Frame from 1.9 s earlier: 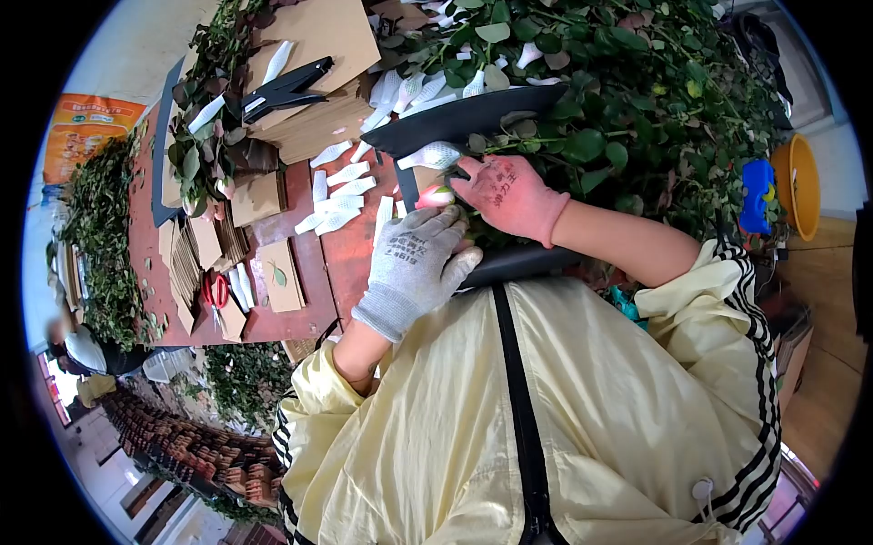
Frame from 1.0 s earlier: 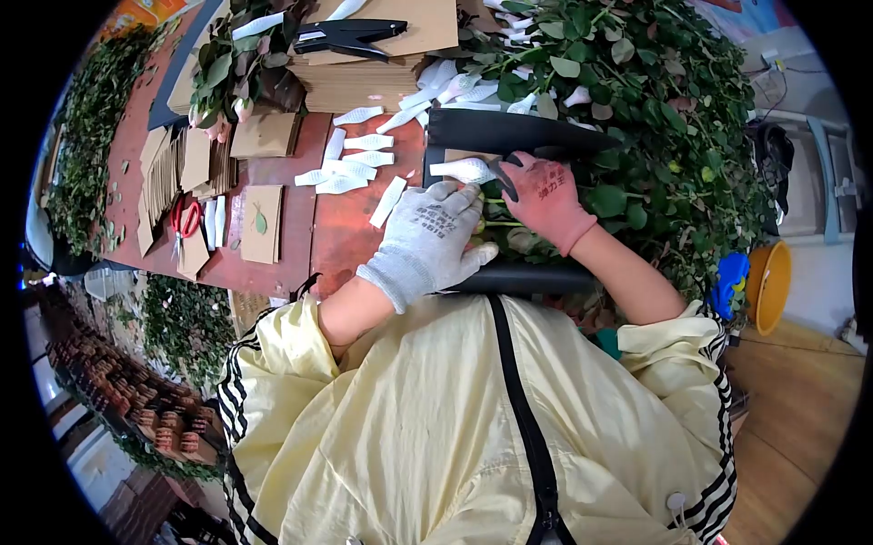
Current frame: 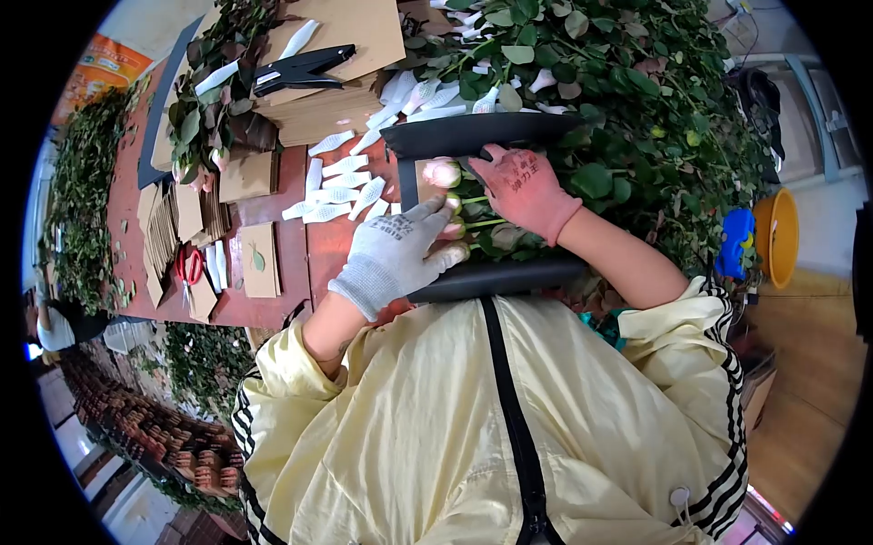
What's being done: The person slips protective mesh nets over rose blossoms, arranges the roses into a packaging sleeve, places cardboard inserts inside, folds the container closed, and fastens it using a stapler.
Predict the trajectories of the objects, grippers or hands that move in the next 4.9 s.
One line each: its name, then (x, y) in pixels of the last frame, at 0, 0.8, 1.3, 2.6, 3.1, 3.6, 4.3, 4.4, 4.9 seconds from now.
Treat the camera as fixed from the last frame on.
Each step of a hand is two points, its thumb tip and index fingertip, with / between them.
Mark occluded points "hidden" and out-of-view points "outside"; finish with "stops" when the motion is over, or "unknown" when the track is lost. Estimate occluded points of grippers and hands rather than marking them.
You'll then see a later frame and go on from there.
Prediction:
pink rose: (442, 173) (497, 168) (621, 129) (659, 393) hidden hidden hidden hidden hidden
pink rose: hidden hidden hidden hidden (491, 101) (491, 101) (510, 84) (570, 11) hidden
white mesh net: hidden hidden hidden hidden (490, 104) (490, 104) (507, 91) (566, 19) hidden
right hand: (493, 187)/(477, 161) (520, 187)/(507, 147) (629, 158)/(653, 106) (644, 417)/(670, 399) (579, 392)/(588, 389) (548, 297)/(546, 272) (540, 58)/(537, 59) outside unknown

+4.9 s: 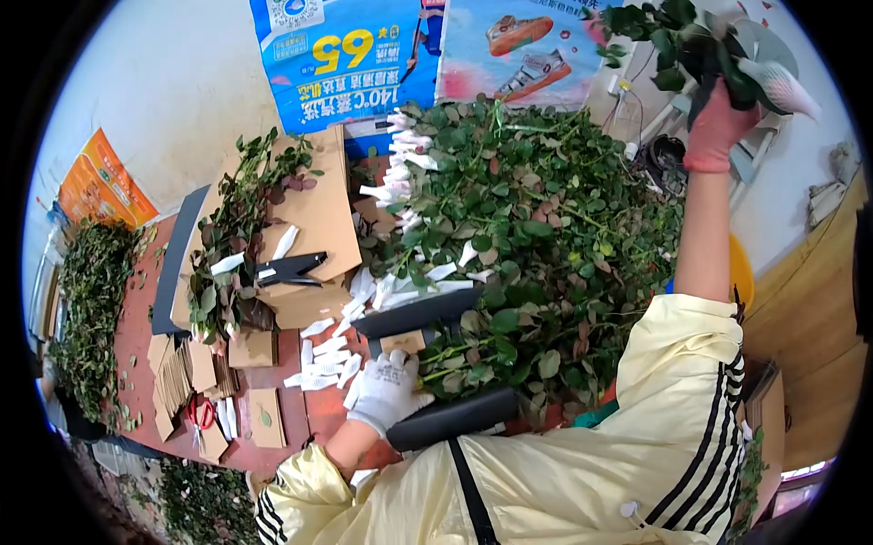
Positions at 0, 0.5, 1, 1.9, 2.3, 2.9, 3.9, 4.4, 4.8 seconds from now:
pink rose: (777, 87) (472, 305) (456, 331) (511, 312) (438, 336) (388, 350) (396, 343) stops
white mesh net: (783, 90) (471, 311) (459, 326) hidden hidden hidden hidden hidden hidden
pink rose: hidden hidden hidden hidden hidden (384, 287) (384, 287) (400, 192) (541, 250)
white mesh net: hidden hidden hidden hidden hidden (382, 290) (382, 290) (393, 198) (543, 265)
left hand: (430, 399)/(413, 362) (418, 384)/(392, 328) (450, 380)/(459, 358) (496, 367)/(459, 260) (390, 359)/(387, 328) (416, 396)/(406, 370) (427, 385)/(410, 357) (422, 383)/(410, 347) (534, 307)/(513, 190)
right hand: (715, 66)/(724, 59) (477, 293)/(467, 253) (484, 281)/(478, 265) (463, 310)/(470, 261) (563, 216)/(570, 168) (446, 341)/(433, 332) (430, 250)/(417, 246) (437, 182)/(431, 182) (514, 253)/(498, 206)

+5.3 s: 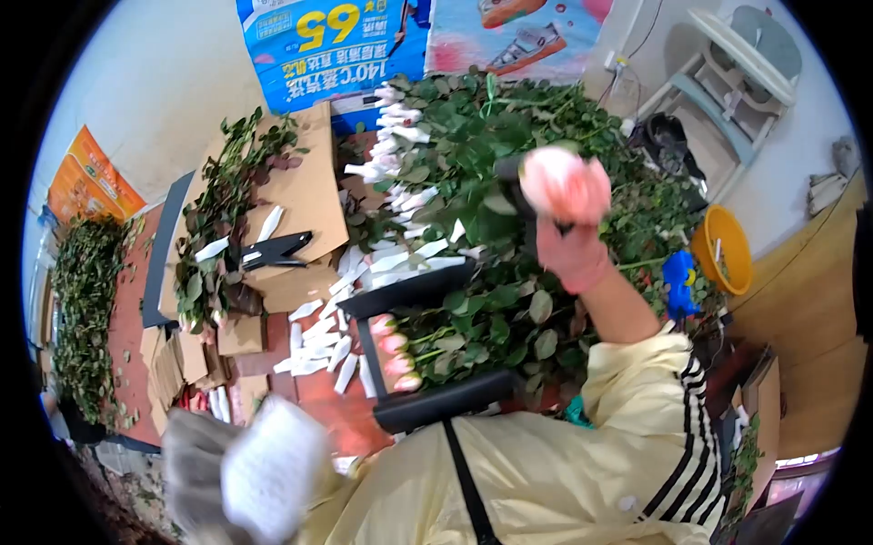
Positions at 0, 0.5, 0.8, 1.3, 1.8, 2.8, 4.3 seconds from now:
pink rose: (565, 187) (528, 245) (540, 250) (427, 299) (376, 321) (386, 315) (383, 317)
left hand: (317, 418)/(282, 378) (486, 334)/(447, 182) (514, 277)/(531, 215) (412, 362)/(392, 322) (423, 374)/(398, 346) (382, 342)/(388, 331) (396, 362)/(386, 339)
right hand: (531, 196)/(539, 156) (508, 253)/(498, 198) (506, 265)/(494, 207) (621, 167)/(617, 114) (426, 318)/(408, 305) (427, 350)/(416, 333) (422, 370)/(420, 354)

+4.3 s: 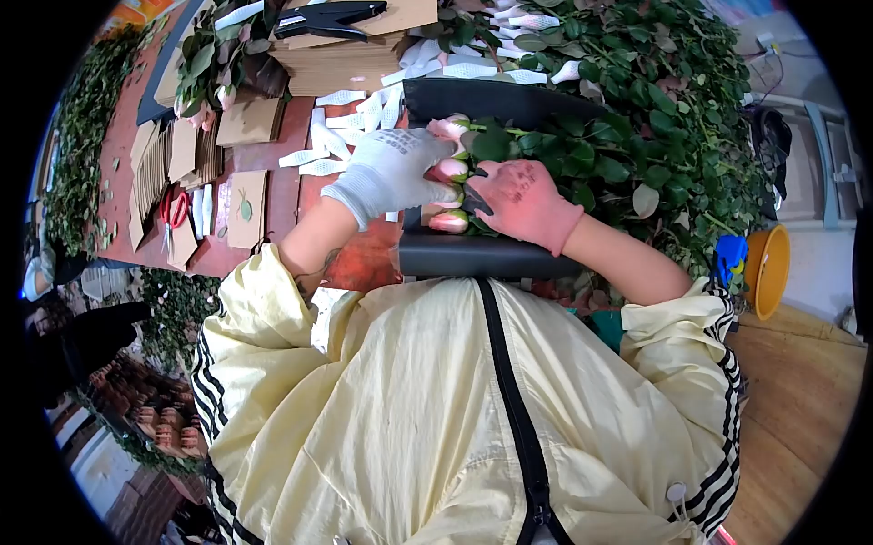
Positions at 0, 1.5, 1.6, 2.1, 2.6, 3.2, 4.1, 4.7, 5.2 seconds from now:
left hand: (454, 190)/(447, 155) (449, 267)/(437, 217) (449, 268)/(438, 222) (453, 270)/(445, 208) (455, 271)/(446, 217) (467, 225)/(442, 183) (425, 178)/(419, 172) (423, 179)/(423, 166) (422, 164)/(427, 150)
right hand: (478, 211)/(483, 191) (487, 212)/(488, 186) (484, 214)/(478, 185) (484, 211)/(475, 188) (483, 193)/(477, 166) (486, 171)/(488, 151) (486, 170)/(484, 149) (484, 167)/(480, 147) (487, 169)/(476, 146)

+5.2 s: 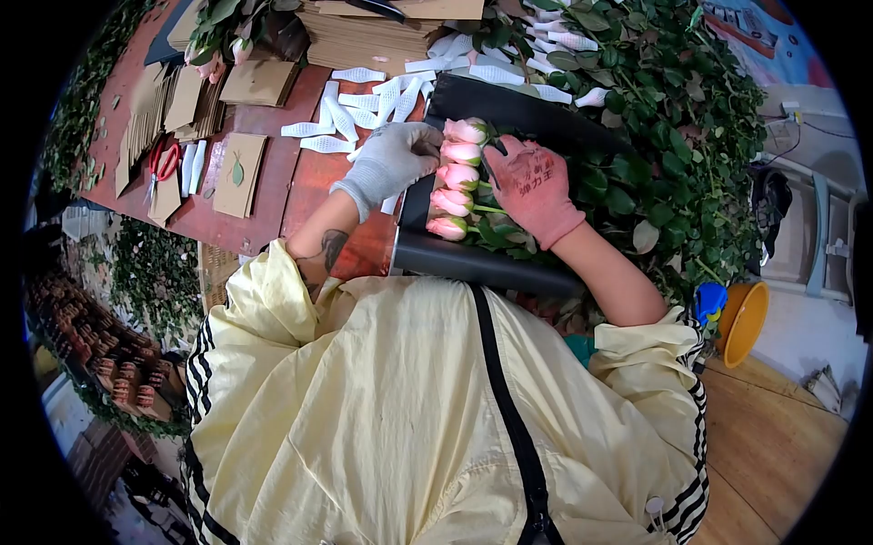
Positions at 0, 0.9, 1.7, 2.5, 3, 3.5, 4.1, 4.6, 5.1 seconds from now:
black corrugated packaging sleeve: (498, 188) (483, 195) (494, 299) (506, 222) (514, 181) (505, 192) (492, 193) (481, 188) (485, 188)
brown cardboard insert: (239, 174) (239, 174) (239, 174) (239, 174) (239, 174) (239, 174) (239, 174) (239, 174) (226, 161)
left hand: (432, 163)/(439, 149) (190, 110)/(156, 109) (382, 311)/(375, 321) (444, 220)/(421, 164) (468, 268)/(464, 242) (458, 134)/(455, 105) (450, 113)/(436, 119) (347, 119)/(327, 89) (242, 172)/(196, 143)
right hand: (498, 181)/(492, 155) (550, 260)/(561, 214) (586, 399)/(596, 311) (575, 182)/(592, 152) (573, 170)/(586, 140) (567, 172)/(585, 142) (484, 225)/(484, 174) (481, 223)/(486, 158) (476, 217)/(485, 156)

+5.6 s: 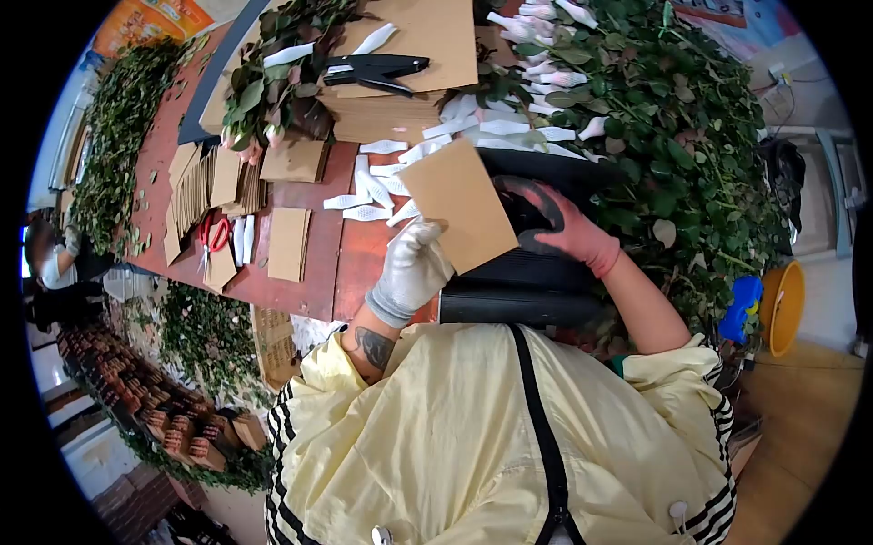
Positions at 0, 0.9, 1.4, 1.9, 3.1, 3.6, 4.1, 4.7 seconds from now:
brown cardboard insert: (458, 204) (509, 235) (499, 235) (496, 230) stops
black stapler: (375, 72) (375, 72) (375, 72) (375, 72) (400, 68) (383, 166) (396, 154) (398, 149)
left hand: (428, 218)/(462, 194) (467, 191)/(458, 202) (465, 192)/(458, 196) (466, 193)/(454, 195) (396, 88)/(409, 46) (363, 160)/(359, 138) (385, 161)/(368, 127) (388, 126)/(392, 124)
right hand: (522, 240)/(514, 186) (531, 219)/(543, 191) (506, 264)/(511, 212) (501, 272)/(506, 219) stops

